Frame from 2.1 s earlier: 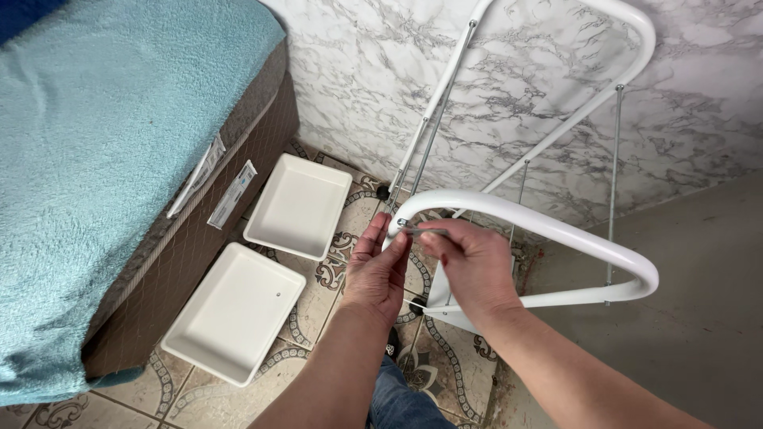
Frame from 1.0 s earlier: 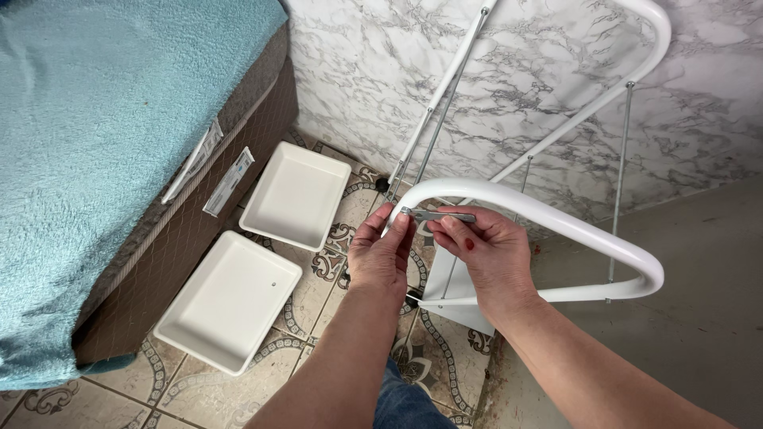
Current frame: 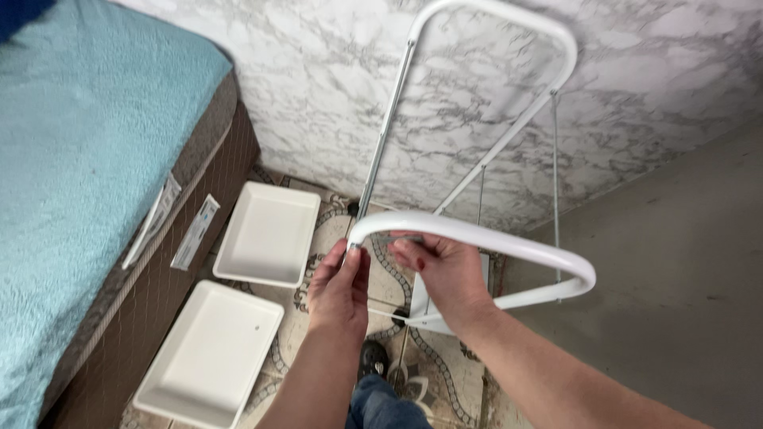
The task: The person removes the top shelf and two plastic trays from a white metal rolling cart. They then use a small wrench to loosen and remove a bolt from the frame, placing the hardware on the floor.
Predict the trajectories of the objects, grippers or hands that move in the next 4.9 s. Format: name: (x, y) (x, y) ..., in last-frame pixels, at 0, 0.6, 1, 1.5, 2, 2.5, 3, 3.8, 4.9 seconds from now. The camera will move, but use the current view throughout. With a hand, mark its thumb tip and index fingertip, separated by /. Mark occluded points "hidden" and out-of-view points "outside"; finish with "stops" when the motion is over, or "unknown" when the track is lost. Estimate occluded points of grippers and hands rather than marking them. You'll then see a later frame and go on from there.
small flat metal wrench: (403, 237) (376, 249) (362, 231) (341, 207) (332, 231) (340, 228) (341, 212) (336, 238) (334, 240)
white metal rolling cart frame: (471, 235) (468, 249) (465, 240) (468, 231) (466, 231) (473, 235) (470, 218) (463, 225) (466, 227)
left hand: (352, 254)/(345, 245) (344, 256)/(338, 248) (336, 254)/(330, 257) (345, 249)/(340, 235) (348, 249)/(342, 239) (353, 253)/(349, 244) (354, 251)/(349, 234) (350, 250)/(345, 235) (345, 247)/(342, 236)
right hand: (399, 243)/(391, 233) (378, 255)/(372, 247) (357, 266)/(351, 256) (348, 206)/(337, 205) (328, 231)/(326, 233) (333, 228)/(334, 231) (336, 202)/(338, 216) (304, 238)/(327, 238) (291, 237)/(317, 234)

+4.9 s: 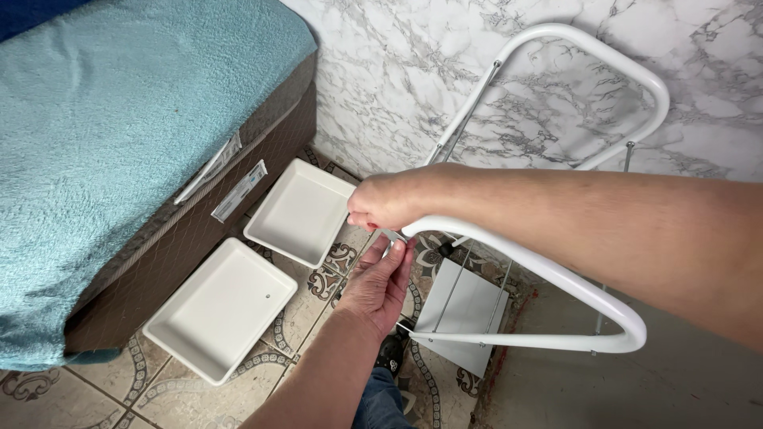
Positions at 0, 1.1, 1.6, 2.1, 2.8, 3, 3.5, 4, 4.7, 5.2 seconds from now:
left hand: (399, 245)/(393, 233) (397, 250)/(392, 236) (409, 256)/(389, 238) (407, 257)/(396, 244) (401, 255)/(393, 244) (401, 254)/(390, 243) (404, 260)/(395, 248) (401, 257)/(395, 247) stops
right hand: (351, 221)/(376, 225) (346, 200)/(370, 211) (358, 208)/(370, 217) (350, 215)/(372, 226) (346, 213)/(371, 221) (351, 230)/(376, 233) (341, 231)/(368, 234) (349, 231)/(374, 235) (352, 231)/(375, 234) (340, 224)/(364, 227)

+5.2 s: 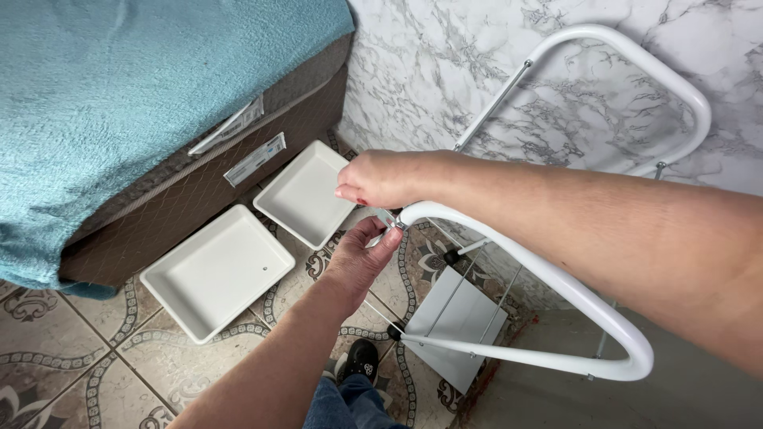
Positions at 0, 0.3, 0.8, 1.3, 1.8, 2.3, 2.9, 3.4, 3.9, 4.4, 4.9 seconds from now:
small flat metal wrench: (383, 216) (390, 170) (404, 175) (401, 178) (403, 179) (405, 182) (407, 182) (357, 212) (241, 268) (265, 312) (292, 296)
white metal rolling cart frame: (529, 259) (529, 254) (526, 249) (524, 250) (521, 248) (520, 250) (519, 250) (471, 247) (537, 206) stops
small silver cap nut: (399, 224) hidden hidden hidden hidden (385, 218) (361, 259) (303, 250) (189, 278) (232, 290) (256, 290)
left hand: (401, 233)/(394, 226) (401, 226)/(396, 218) (398, 213)/(395, 218) (396, 216)/(396, 225) (403, 219)/(395, 220) (401, 223)/(391, 214) (315, 234)/(364, 217) (233, 228)/(305, 200) (136, 250)/(202, 232) (203, 276)/(233, 262) (233, 283)/(252, 272)
right hand: (340, 190)/(364, 199) (365, 125)/(376, 151) (369, 124)/(377, 156) (362, 130)/(377, 162) (365, 131)/(378, 164) (366, 133)/(378, 165) (363, 136)/(376, 167) (298, 168)/(322, 195) (178, 225)/(207, 247) (222, 290)/(241, 299) (266, 277)/(272, 287)

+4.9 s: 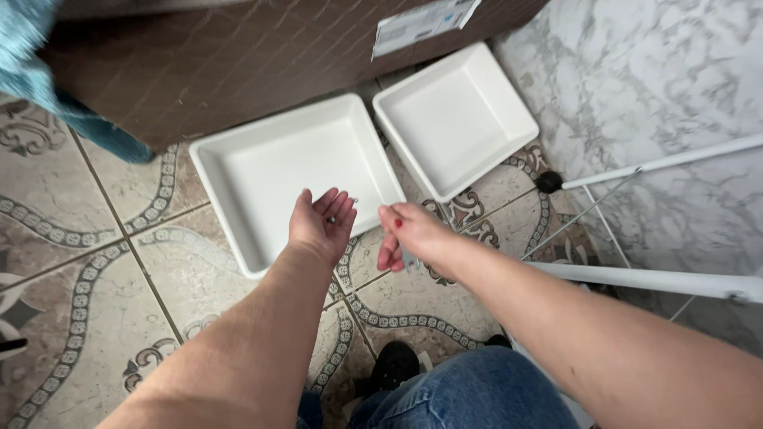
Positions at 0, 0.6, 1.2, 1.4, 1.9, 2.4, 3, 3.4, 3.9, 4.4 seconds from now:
small flat metal wrench: (409, 257) (401, 240) (512, 212) outside hidden hidden hidden hidden hidden hidden
small silver cap nut: (330, 220) (317, 146) stops
left hand: (304, 194)/(337, 191) (317, 210)/(340, 225) (368, 174)/(395, 191) (522, 110)/(562, 118) unknown
right hand: (380, 208)/(378, 228) (375, 194)/(380, 218) (479, 81)/(474, 145) outside unknown

